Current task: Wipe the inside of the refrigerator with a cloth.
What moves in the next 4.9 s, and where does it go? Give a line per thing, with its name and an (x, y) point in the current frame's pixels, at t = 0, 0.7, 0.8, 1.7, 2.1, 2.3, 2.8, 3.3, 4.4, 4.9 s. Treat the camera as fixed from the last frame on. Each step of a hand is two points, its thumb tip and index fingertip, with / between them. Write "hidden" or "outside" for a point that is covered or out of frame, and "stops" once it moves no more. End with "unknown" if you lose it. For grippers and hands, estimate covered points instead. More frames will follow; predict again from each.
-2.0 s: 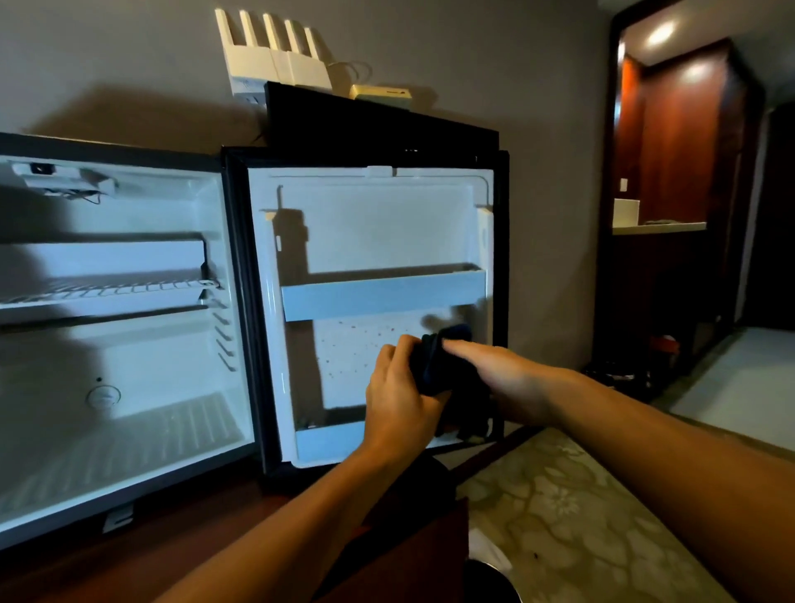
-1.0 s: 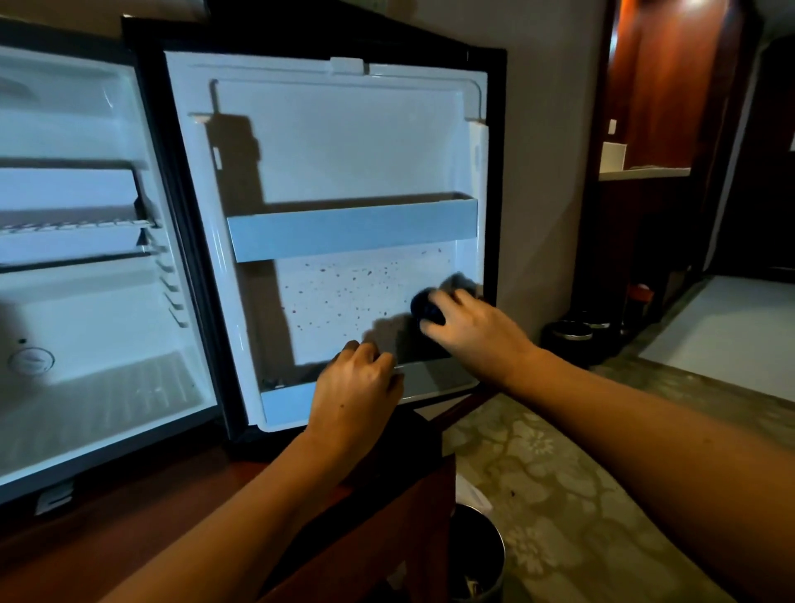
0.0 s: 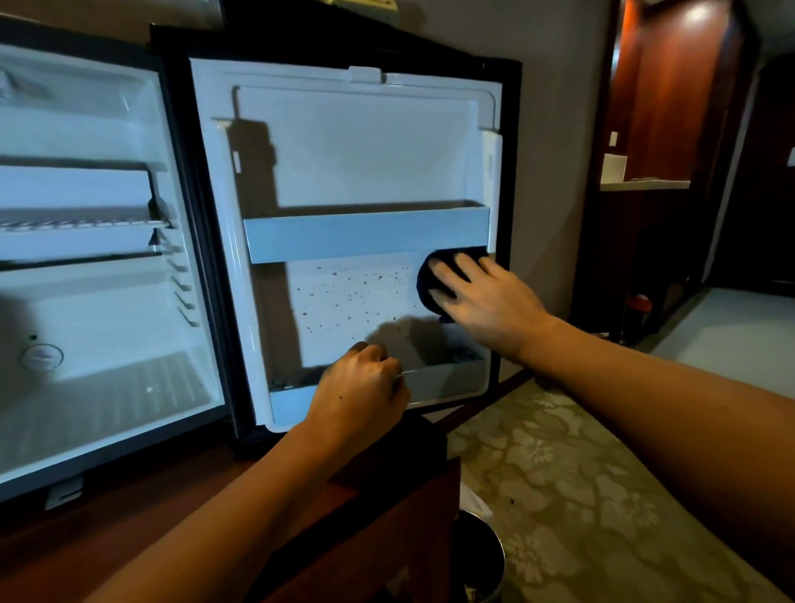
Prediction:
dark blue cloth: (445, 279) (446, 311) (443, 291) (439, 322) (418, 325) (425, 314) (413, 314) (399, 299) (358, 294) (328, 299)
left hand: (407, 375)/(401, 379) (404, 369)/(400, 378) (404, 371)/(403, 375) (372, 381)/(364, 391) (372, 379)/(364, 393) (375, 380)/(364, 394) (372, 385)/(365, 393) (352, 396)/(342, 402) (325, 407)/(324, 402) (319, 435)/(324, 391)
right hand: (455, 298)/(447, 286) (467, 328)/(438, 301) (463, 312)/(445, 276) (449, 334)/(441, 333) (440, 348)/(415, 340) (441, 332)/(423, 324) (429, 335)/(407, 321) (421, 334)/(393, 315) (378, 317)/(341, 293) (337, 326)/(311, 305)

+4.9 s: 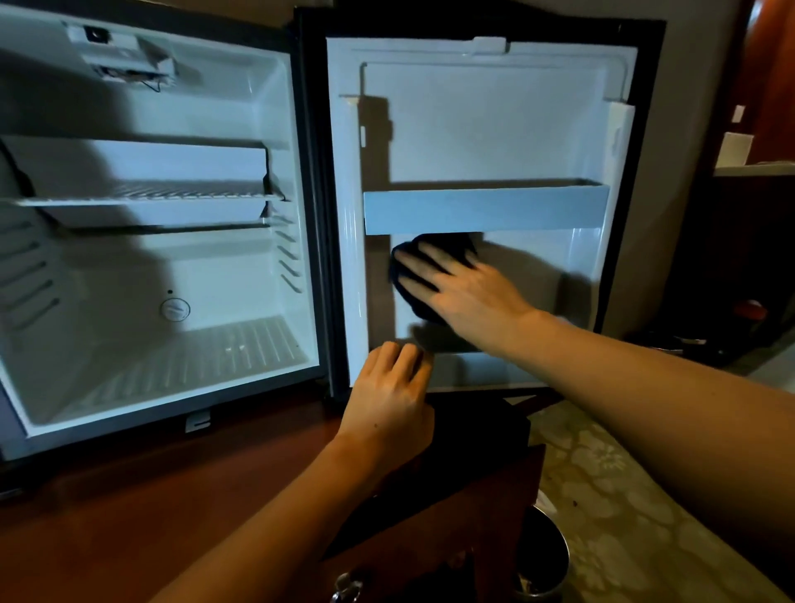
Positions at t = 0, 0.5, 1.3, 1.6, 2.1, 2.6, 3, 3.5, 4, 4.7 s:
dark blue cloth: (429, 274) (438, 307) (532, 310) (425, 344) (445, 360) (551, 369) (584, 361) (535, 323) (534, 286) (592, 263)
left hand: (414, 402)/(418, 362) (415, 395)/(415, 369) (408, 366)/(423, 359) (373, 352)/(394, 307) (449, 315)/(421, 279) (454, 321)/(425, 315) (457, 331)/(437, 342) (495, 347)/(480, 360) (488, 357)/(475, 367) (510, 348)/(487, 351)
right hand: (437, 300)/(411, 278) (463, 339)/(449, 341) (536, 326)/(512, 309) (442, 355)/(426, 346) (436, 402)/(422, 393) (559, 387)/(542, 376) (596, 385)/(583, 355) (530, 322)/(515, 304) (525, 292)/(512, 289) (609, 275)/(599, 241)

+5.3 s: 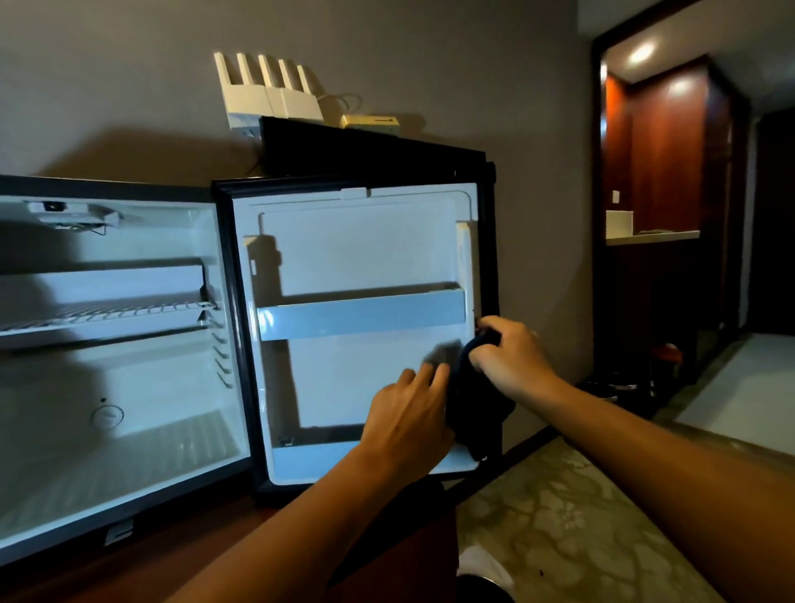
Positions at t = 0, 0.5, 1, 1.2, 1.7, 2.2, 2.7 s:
dark blue cloth: (476, 393) (511, 390) (502, 425) (410, 435) (221, 428) (116, 457) (96, 445)
mini refrigerator door: (363, 331) (363, 331) (318, 363) (275, 382) (67, 439) (37, 423) (38, 388)
left hand: (444, 419)/(441, 370) (471, 374)/(484, 331) (481, 336)/(455, 311) (408, 318)/(375, 310) (161, 350)/(130, 280) outside outside
right hand: (477, 354)/(465, 340) (512, 334)/(500, 317) (438, 305)/(456, 327) (362, 298)/(362, 318) (159, 353)/(142, 282) (57, 412)/outside (64, 387)/(27, 304)

